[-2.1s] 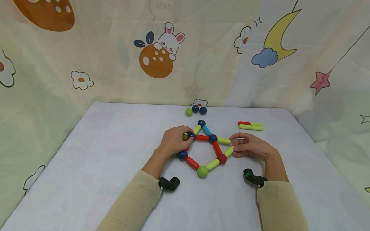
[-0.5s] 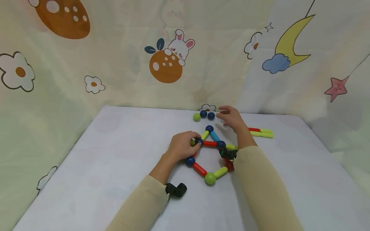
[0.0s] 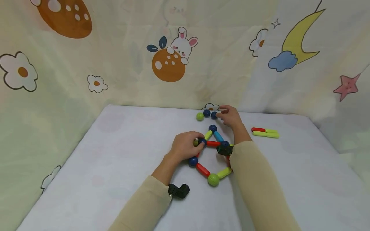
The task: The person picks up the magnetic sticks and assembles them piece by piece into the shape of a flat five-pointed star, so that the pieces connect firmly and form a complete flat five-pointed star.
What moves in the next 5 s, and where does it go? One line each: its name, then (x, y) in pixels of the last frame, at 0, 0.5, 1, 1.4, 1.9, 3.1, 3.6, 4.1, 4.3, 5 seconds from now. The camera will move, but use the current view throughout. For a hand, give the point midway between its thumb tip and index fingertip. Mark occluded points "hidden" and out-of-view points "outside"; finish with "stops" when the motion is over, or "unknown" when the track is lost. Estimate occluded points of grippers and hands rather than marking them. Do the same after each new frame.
dark blue magnetic ball: (214, 116) (216, 115) (219, 112) (220, 112) (223, 115) (241, 130) (248, 133) (249, 138) (250, 139) (251, 150)
right hand: (219, 110) (217, 114) (220, 110) (223, 110) (225, 113) (244, 129) (250, 131) (251, 136) (251, 139) (252, 150)

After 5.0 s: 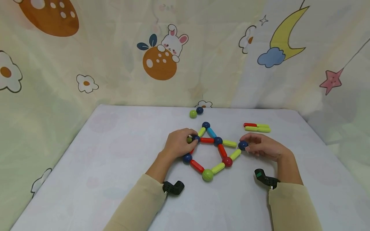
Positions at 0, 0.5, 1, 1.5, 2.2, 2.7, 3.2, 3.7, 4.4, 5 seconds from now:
dark blue magnetic ball: (243, 145) (242, 147) (241, 147) (242, 147) (238, 141) (232, 133) (225, 127) (223, 125) (213, 124) (208, 123)
right hand: (244, 145) (243, 147) (242, 147) (242, 146) (242, 140) (237, 134) (230, 136) (228, 138) (224, 138) (223, 137)

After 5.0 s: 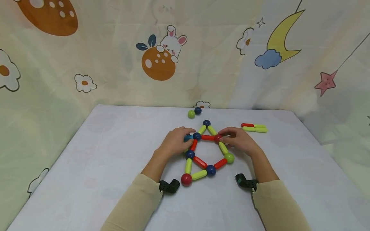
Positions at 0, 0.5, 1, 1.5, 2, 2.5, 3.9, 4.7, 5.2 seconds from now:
lime green magnetic stick: (249, 129) (248, 129) (248, 129) (249, 131) (248, 132) (241, 132) (229, 140) stops
right hand: (221, 137) (235, 128) (254, 130) (253, 133) (251, 134) (243, 133) (232, 140) (257, 125) (264, 130)

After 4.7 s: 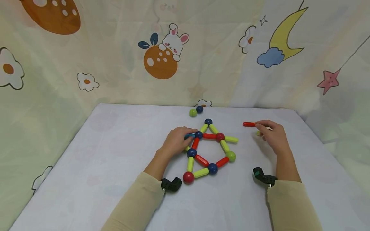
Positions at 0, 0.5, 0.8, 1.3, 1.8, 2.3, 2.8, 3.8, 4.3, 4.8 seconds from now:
lime green magnetic stick: (259, 133) (261, 132) (261, 132) (254, 134) (255, 130) (252, 134) (248, 139) (241, 149) stops
right hand: (259, 124) (266, 129) (263, 134) (259, 136) (259, 132) (255, 134) (251, 139) (243, 149) (243, 147) (245, 142)

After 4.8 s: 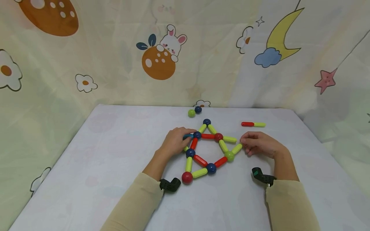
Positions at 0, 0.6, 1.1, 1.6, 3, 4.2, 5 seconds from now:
dark blue magnetic ball: (198, 110) (198, 110) (198, 110) (198, 110) (199, 110) (210, 105) (223, 118)
right hand: (243, 142) (230, 120) (214, 110) (208, 107) (201, 109) (212, 104) (225, 116)

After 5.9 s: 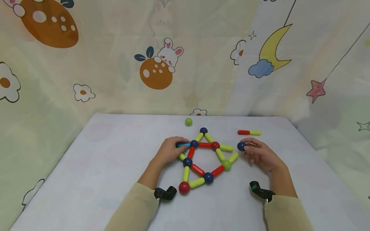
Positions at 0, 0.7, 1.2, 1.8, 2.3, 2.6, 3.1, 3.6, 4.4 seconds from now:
dark blue magnetic ball: (204, 131) (204, 131) (204, 131) (203, 130) (200, 129) (198, 128) (192, 132) (186, 136) (180, 140)
dark blue magnetic ball: (242, 146) (240, 150) (238, 150) (237, 149) (235, 143) (233, 141) (228, 138) (220, 133) (211, 131)
lime green magnetic stick: (227, 148) (227, 148) (227, 148) (227, 148) (225, 143) (223, 141) (220, 140) (214, 138) (206, 136)
lime green magnetic stick: (234, 157) (234, 157) (234, 157) (232, 156) (231, 151) (230, 149) (228, 146) (223, 141) (215, 138)
right hand: (246, 145) (242, 150) (241, 150) (241, 149) (239, 144) (238, 142) (234, 142) (227, 144) (225, 146)

